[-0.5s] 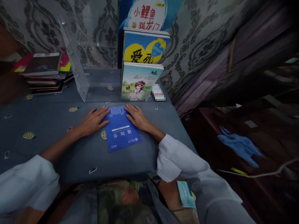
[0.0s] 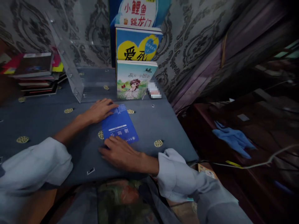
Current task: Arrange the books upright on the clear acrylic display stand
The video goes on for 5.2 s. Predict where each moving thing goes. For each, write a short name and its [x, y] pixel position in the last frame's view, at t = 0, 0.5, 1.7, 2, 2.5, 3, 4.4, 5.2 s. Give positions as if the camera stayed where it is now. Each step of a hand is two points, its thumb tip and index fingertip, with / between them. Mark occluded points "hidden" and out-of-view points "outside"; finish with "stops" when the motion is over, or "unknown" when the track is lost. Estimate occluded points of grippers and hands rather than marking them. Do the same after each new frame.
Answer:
blue booklet with white lettering: [118, 127] [113, 129] [117, 121] [117, 122] stops
left hand: [113, 112]/[118, 107] [113, 108]/[115, 110] [116, 137]/[106, 142] [108, 112]/[108, 108] [108, 112]/[109, 106] [114, 116]/[113, 105] [114, 109]/[112, 103] [112, 102]/[108, 105]
right hand: [104, 153]/[105, 152] [131, 139]/[132, 140] [131, 119]/[131, 122] [128, 119]/[127, 119] [117, 115]/[117, 106] [123, 110]/[122, 105] [114, 133]/[116, 111] [116, 128]/[122, 104]

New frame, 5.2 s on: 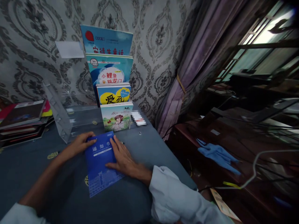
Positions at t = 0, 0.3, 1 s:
blue booklet with white lettering: [103, 162] [102, 162] [111, 133]
left hand: [98, 140]/[95, 142] [95, 137]/[95, 137] [102, 139]/[101, 141]
right hand: [105, 168]/[109, 139] [110, 150]/[113, 149] [124, 129]/[124, 130]

